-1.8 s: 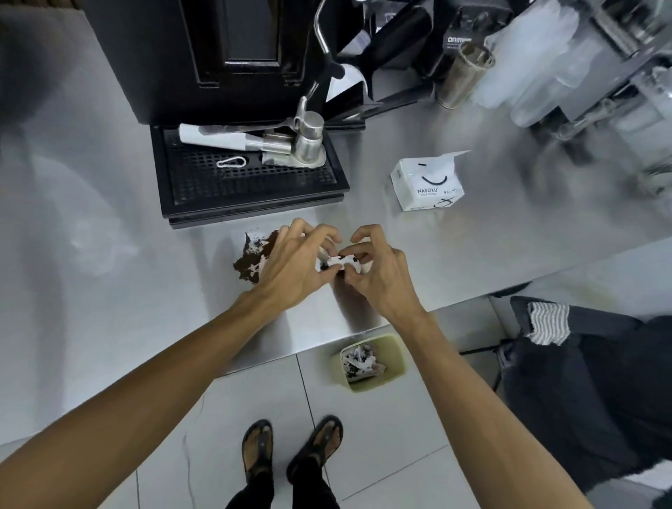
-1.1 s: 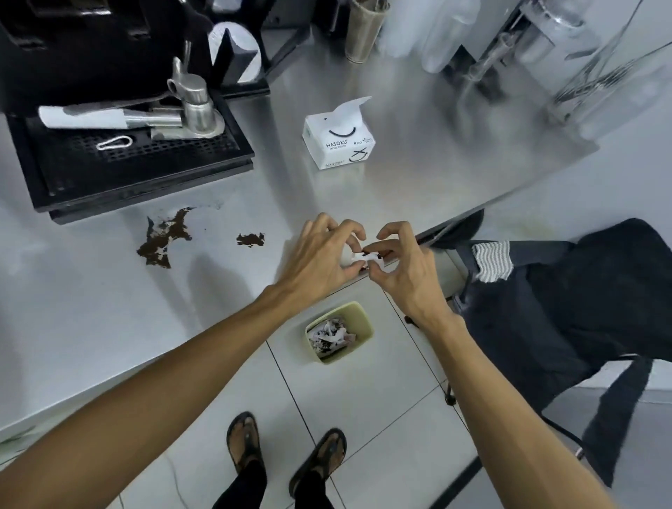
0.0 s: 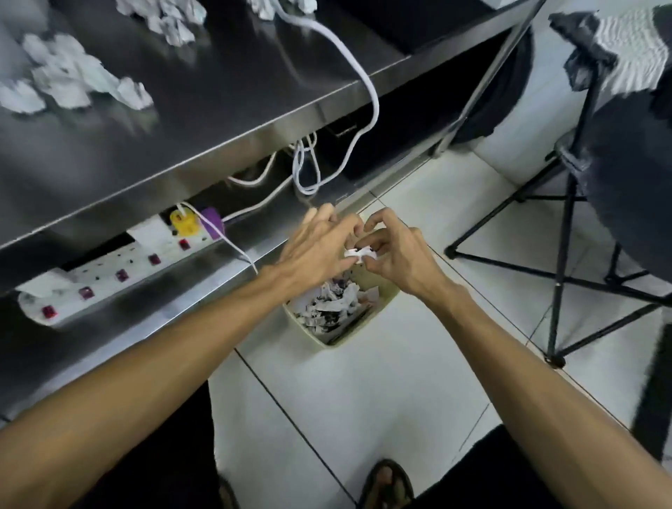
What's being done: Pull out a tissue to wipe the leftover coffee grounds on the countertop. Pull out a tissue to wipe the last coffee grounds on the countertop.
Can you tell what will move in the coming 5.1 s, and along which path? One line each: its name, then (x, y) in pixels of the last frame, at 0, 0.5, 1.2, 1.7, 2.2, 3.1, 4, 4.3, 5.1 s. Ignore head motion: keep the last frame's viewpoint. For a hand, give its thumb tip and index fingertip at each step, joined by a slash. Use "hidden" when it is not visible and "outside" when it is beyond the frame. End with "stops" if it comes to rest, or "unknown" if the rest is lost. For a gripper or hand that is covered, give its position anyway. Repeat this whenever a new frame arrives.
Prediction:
white paper tissue: (360, 254) (338, 285) (349, 293) hidden hidden hidden hidden hidden hidden
left hand: (358, 259)/(358, 232) (333, 272)/(326, 270) (354, 244)/(363, 226) unknown
right hand: (365, 260)/(370, 232) (347, 282)/(346, 268) (378, 245)/(375, 249) unknown

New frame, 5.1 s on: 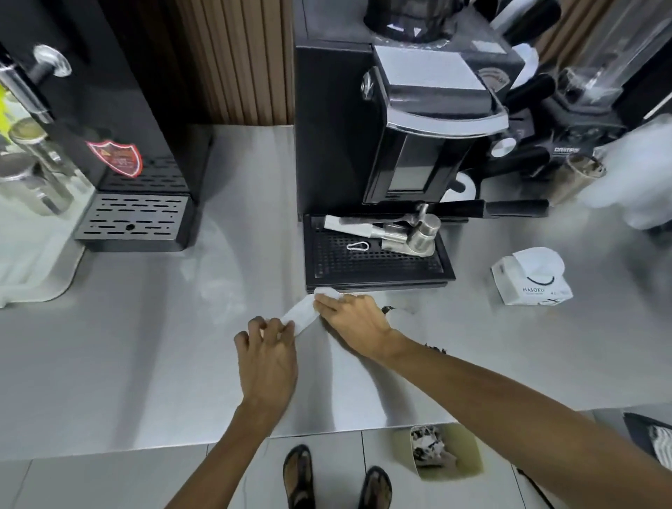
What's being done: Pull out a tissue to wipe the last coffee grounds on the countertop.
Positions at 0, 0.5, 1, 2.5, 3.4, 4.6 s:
white paper tissue: (304, 312) (362, 308) (363, 300) (392, 297) (413, 299) (365, 309)
left hand: (280, 349)/(284, 330) (331, 332)/(341, 320) (338, 319)/(345, 308) (349, 335)/(367, 306) (373, 313)/(392, 306) (319, 342)/(337, 318)
right hand: (345, 330)/(326, 310) (401, 320)/(393, 318) (394, 307)/(387, 297) (425, 306)/(418, 301) (449, 310)/(440, 306) (395, 311)/(381, 311)

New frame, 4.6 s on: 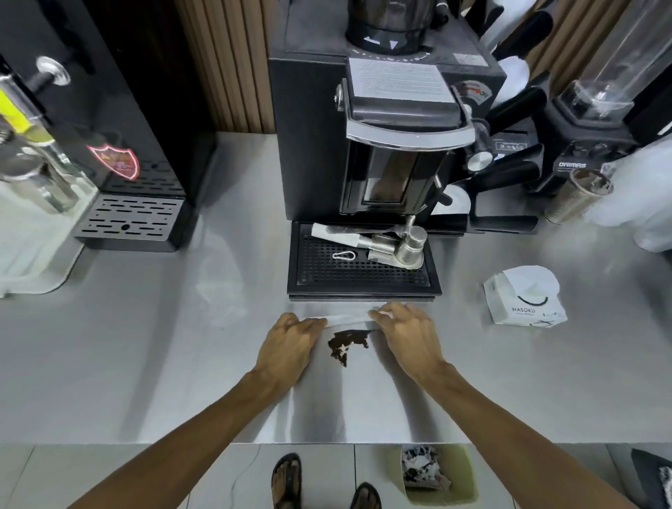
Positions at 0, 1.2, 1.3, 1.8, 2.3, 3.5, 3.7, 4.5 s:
white paper tissue: (348, 319) (307, 350) (321, 349) (368, 342) (396, 352) (407, 354) (410, 357) (406, 366)
dark brown coffee grounds: (345, 343) (345, 343) (340, 340) (375, 337) (404, 356) (407, 360) (408, 364) (400, 371)
left hand: (297, 349)/(317, 326) (296, 429)/(300, 399) (314, 411)/(316, 383) (351, 383)/(359, 352) (371, 385)/(381, 363) (391, 381)/(387, 366) (394, 388)/(385, 363) (395, 384)/(391, 362)
right hand: (376, 324)/(362, 322) (338, 325)/(323, 323) (355, 328)/(337, 323) (395, 325)/(380, 320) (421, 345)/(419, 342) (431, 356)/(419, 347) (434, 360)/(420, 350) (430, 379)/(423, 384)

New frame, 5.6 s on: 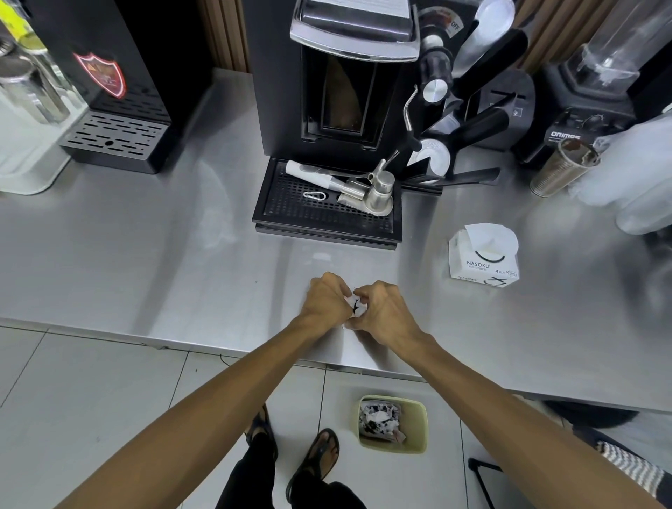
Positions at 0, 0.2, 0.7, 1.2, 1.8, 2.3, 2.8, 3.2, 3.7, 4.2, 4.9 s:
white paper tissue: (357, 305) (355, 306) (353, 303) (354, 301) (354, 302) (355, 302) (352, 295) (350, 294) (357, 296) (396, 321) (488, 431)
left hand: (349, 313)/(347, 297) (346, 310)/(346, 297) (349, 306)/(352, 292) (352, 306)/(352, 290) (350, 303)/(352, 288) (349, 305)/(353, 276) (350, 304)/(354, 275) (350, 295)/(354, 276) (351, 307)/(357, 282) (389, 325)/(399, 300) (484, 437)/(500, 415)
right hand: (343, 325)/(354, 300) (345, 319)/(353, 294) (345, 318)/(350, 296) (350, 315)/(357, 294) (350, 312)/(357, 300) (349, 312)/(355, 295) (348, 310)/(353, 297) (347, 309)/(352, 299) (349, 310)/(358, 302) (390, 328)/(399, 318) (485, 445)/(494, 438)

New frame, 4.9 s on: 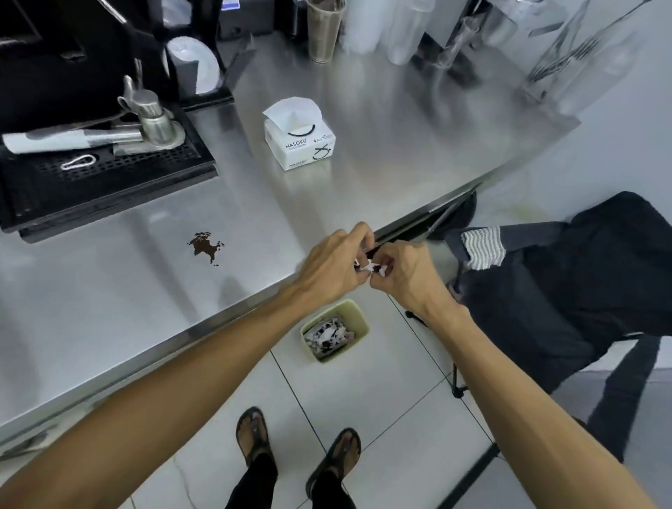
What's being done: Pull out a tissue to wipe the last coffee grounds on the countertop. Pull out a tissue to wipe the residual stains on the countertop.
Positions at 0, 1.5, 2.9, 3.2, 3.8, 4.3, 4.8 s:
white paper tissue: (371, 268) (327, 339) hidden hidden hidden hidden hidden
left hand: (370, 274)/(370, 249) (321, 333)/(318, 334) (351, 313)/(353, 304) (386, 260)/(384, 258) (304, 158)/(249, 122) (296, 157)/(270, 121) (296, 156)/(272, 119)
right hand: (376, 280)/(379, 270) (331, 344)/(328, 335) (362, 316)/(361, 319) (395, 264)/(400, 269) (304, 134)/(306, 108) (289, 113)/(286, 104) (293, 114)/(292, 101)

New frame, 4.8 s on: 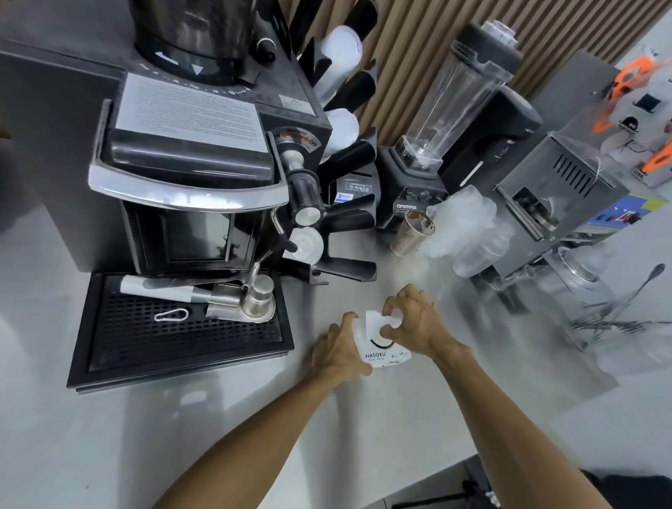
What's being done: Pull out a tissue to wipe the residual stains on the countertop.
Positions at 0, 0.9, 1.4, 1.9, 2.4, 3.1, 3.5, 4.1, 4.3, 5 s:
white paper tissue: (384, 321) (408, 298) (379, 321) (271, 405) (125, 505) (186, 447) (146, 493) (275, 415) (322, 375) (278, 383)
left hand: (370, 368)/(357, 320) (382, 381)/(360, 320) (363, 331)/(355, 304) (242, 391)/(238, 390) (87, 503)/(115, 490) (154, 433)/(176, 425) (115, 467)/(146, 451) (237, 418)/(249, 399) (276, 380)/(293, 372) (204, 407)/(232, 390)
right hand: (381, 329)/(384, 316) (459, 277)/(461, 279) (425, 310)/(426, 304) (318, 445)/(319, 411) outside outside/(191, 472) outside (295, 458)/(298, 438) (352, 407)/(343, 392) (312, 393)/(304, 391)

